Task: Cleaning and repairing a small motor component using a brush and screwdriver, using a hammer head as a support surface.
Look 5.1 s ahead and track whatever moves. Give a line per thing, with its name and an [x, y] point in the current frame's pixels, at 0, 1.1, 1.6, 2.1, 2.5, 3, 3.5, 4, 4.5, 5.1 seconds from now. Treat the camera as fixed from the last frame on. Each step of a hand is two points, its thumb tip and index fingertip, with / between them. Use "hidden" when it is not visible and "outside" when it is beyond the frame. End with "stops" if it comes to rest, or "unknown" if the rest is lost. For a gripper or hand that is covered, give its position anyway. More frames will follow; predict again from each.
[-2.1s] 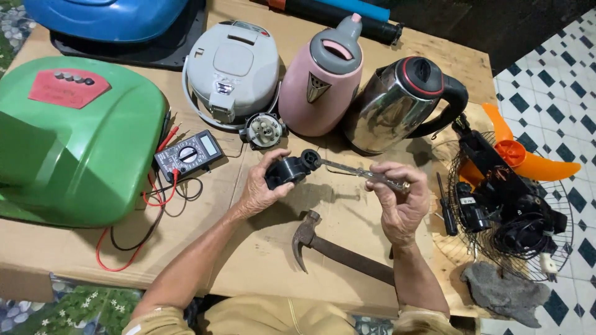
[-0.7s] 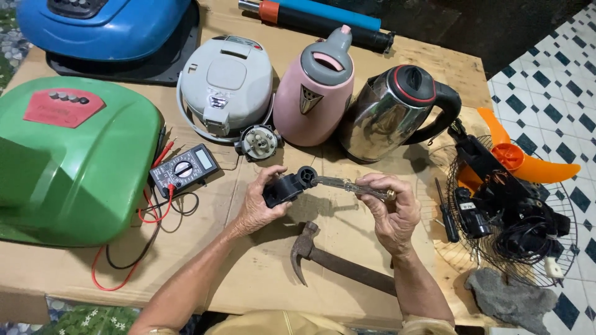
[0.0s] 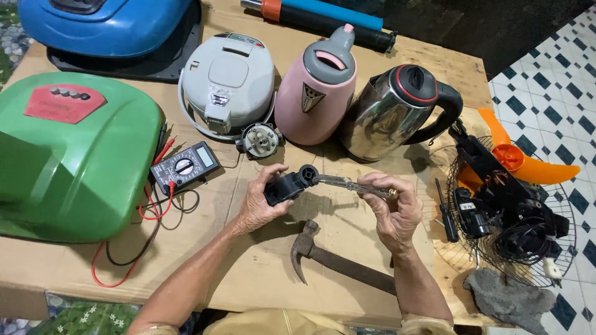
black plastic motor part with metal link arm: [291, 184] [295, 190] [295, 190] [298, 191] [300, 191] [300, 191] [305, 197] [302, 191] [300, 188] [298, 188]
clear-handled screwdriver: [359, 187] [360, 184] [360, 196] [358, 193] [357, 193] [356, 198] [353, 201] [356, 199] [352, 190] [355, 189]
left hand: [294, 205]/[286, 167] [302, 207]/[291, 174] [304, 205]/[291, 173] [305, 207]/[295, 175] [303, 207]/[295, 177] [304, 206]/[296, 175] [306, 213]/[300, 183] [305, 206]/[297, 175] [303, 202]/[294, 173] [303, 202]/[289, 167]
right hand: [368, 193]/[378, 184] [381, 174]/[376, 177] [364, 191]/[373, 206] [364, 195]/[369, 201] [363, 197]/[372, 200] [356, 201]/[371, 209] [365, 209]/[370, 212] [359, 206]/[368, 208] [367, 194]/[367, 195] [361, 191]/[359, 198]

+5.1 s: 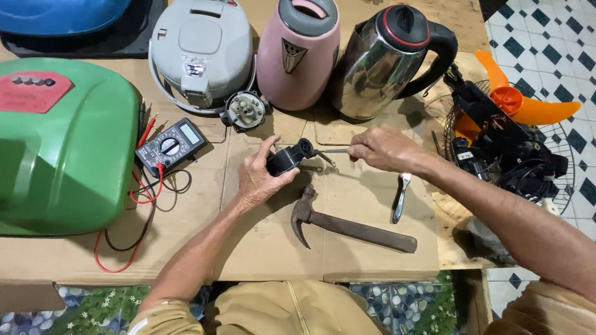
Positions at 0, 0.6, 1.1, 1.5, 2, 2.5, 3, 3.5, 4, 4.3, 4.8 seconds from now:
black plastic motor part with metal link arm: [290, 156] [286, 154] [284, 153] [285, 155] [277, 150] [276, 149] [280, 156] [283, 162] stops
clear-handled screwdriver: [348, 151] [343, 153] [335, 147] [324, 148] [319, 158] [339, 223] [378, 181] [373, 175] [352, 180] stops
rusty claw hammer: [341, 226] [341, 226] [341, 226] [341, 226] [341, 226] [340, 228] [379, 193] [378, 188] stops
left hand: [296, 171]/[278, 136] [292, 167]/[271, 148] [290, 164]/[269, 150] [291, 166]/[271, 152] [288, 161]/[266, 151] [286, 161]/[265, 151] [288, 167]/[266, 155] [290, 175]/[270, 157] stops
right hand: [354, 152]/[353, 160] [345, 162]/[358, 162] [340, 155]/[355, 154] [341, 147]/[344, 152] [331, 155]/[334, 156] [339, 237]/[350, 222] [371, 193]/[387, 194] [371, 184]/[366, 175] [353, 185]/[358, 181] [351, 185]/[353, 181] [349, 181]/[352, 178]

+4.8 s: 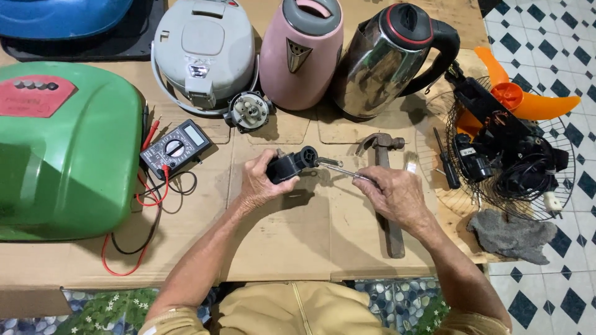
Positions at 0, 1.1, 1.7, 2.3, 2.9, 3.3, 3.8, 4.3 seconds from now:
black plastic motor part with metal link arm: [292, 164] [285, 156] [286, 157] [284, 154] stops
clear-handled screwdriver: [357, 176] [341, 167] [330, 147] [315, 160] [307, 164] [342, 158] stops
left hand: [298, 178]/[280, 157] [294, 169]/[272, 150] [294, 170]/[274, 151] [288, 165]/[273, 137] [309, 193]/[292, 197] [273, 179]/[272, 186] [267, 177]/[267, 186] [268, 177]/[268, 186]
right hand: [357, 178]/[359, 175] [349, 184]/[346, 176] [317, 166]/[316, 140] [306, 173]/[311, 178] [293, 172]/[296, 172] [350, 162]/[344, 161] [338, 158]/[339, 151] [340, 160]/[340, 153]

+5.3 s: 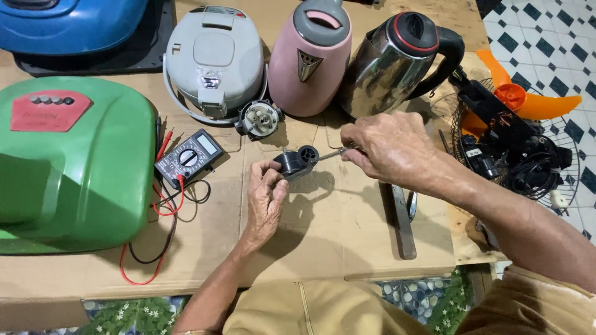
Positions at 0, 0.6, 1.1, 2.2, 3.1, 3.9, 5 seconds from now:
clear-handled screwdriver: [343, 151] [329, 153] hidden [312, 154] hidden [308, 151] [351, 163]
left hand: [282, 181]/[281, 186] [284, 177]/[284, 182] [278, 173]/[278, 181] [281, 179]/[281, 185] [290, 181]/[289, 186] [281, 177]/[283, 182] [298, 180]/[288, 171]
right hand: [344, 153]/[355, 148] [338, 148]/[356, 147] [321, 154]/[333, 153] [337, 157]/[343, 155] [341, 169]/[347, 164] [311, 165]/[311, 147] [356, 167]/[353, 160]

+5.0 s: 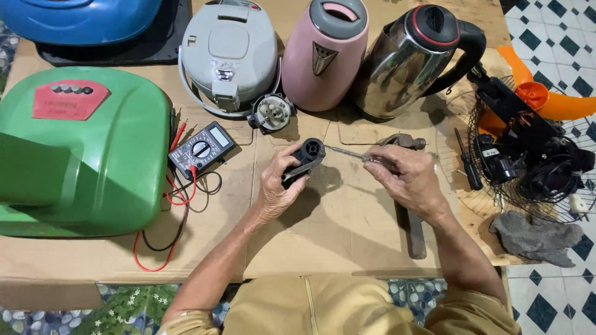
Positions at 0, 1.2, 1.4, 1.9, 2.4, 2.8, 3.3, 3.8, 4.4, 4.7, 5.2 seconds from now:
black plastic motor part with metal link arm: [304, 158] [311, 162] [311, 162] [320, 168] [319, 164] [318, 163] [311, 160] [313, 163] [311, 159] [310, 160] [304, 159]
clear-handled screwdriver: [363, 157] [370, 167] [372, 167] [361, 166] [354, 164] [354, 160] [357, 157] [345, 159] [350, 151] [334, 154] [354, 152]
left hand: [309, 173]/[299, 164] [313, 177]/[304, 170] [314, 176]/[305, 170] [317, 182]/[312, 170] [317, 177]/[313, 165] [316, 176]/[311, 163] [312, 172]/[304, 160] [315, 176]/[308, 161] [313, 172]/[303, 158] [314, 173]/[302, 157] [307, 170]/[296, 156]
right hand: [368, 161]/[365, 154] [377, 170]/[373, 161] [378, 170]/[375, 163] [377, 171]/[391, 178] [366, 173]/[378, 176] [371, 161]/[387, 169] [370, 169]/[383, 175] [379, 162]/[381, 166] [372, 156]/[379, 162] [356, 165]/[363, 160] [364, 154]/[376, 156]

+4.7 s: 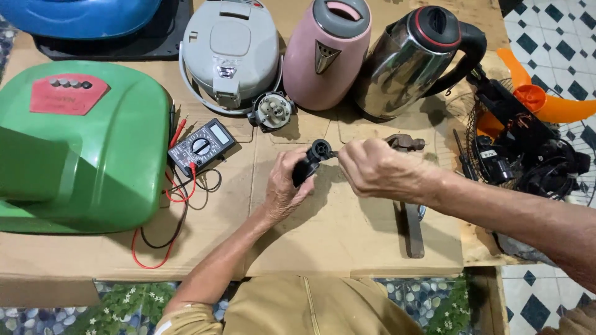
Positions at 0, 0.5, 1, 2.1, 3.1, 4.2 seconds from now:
clear-handled screwdriver: [336, 153] [356, 150] [357, 153] [345, 153] [359, 158] [349, 160]
right hand: [359, 164]/[365, 158] [366, 153]/[379, 155] [367, 158]/[377, 159] [364, 159]/[367, 160] [372, 167]/[385, 174] [371, 165]/[378, 166]

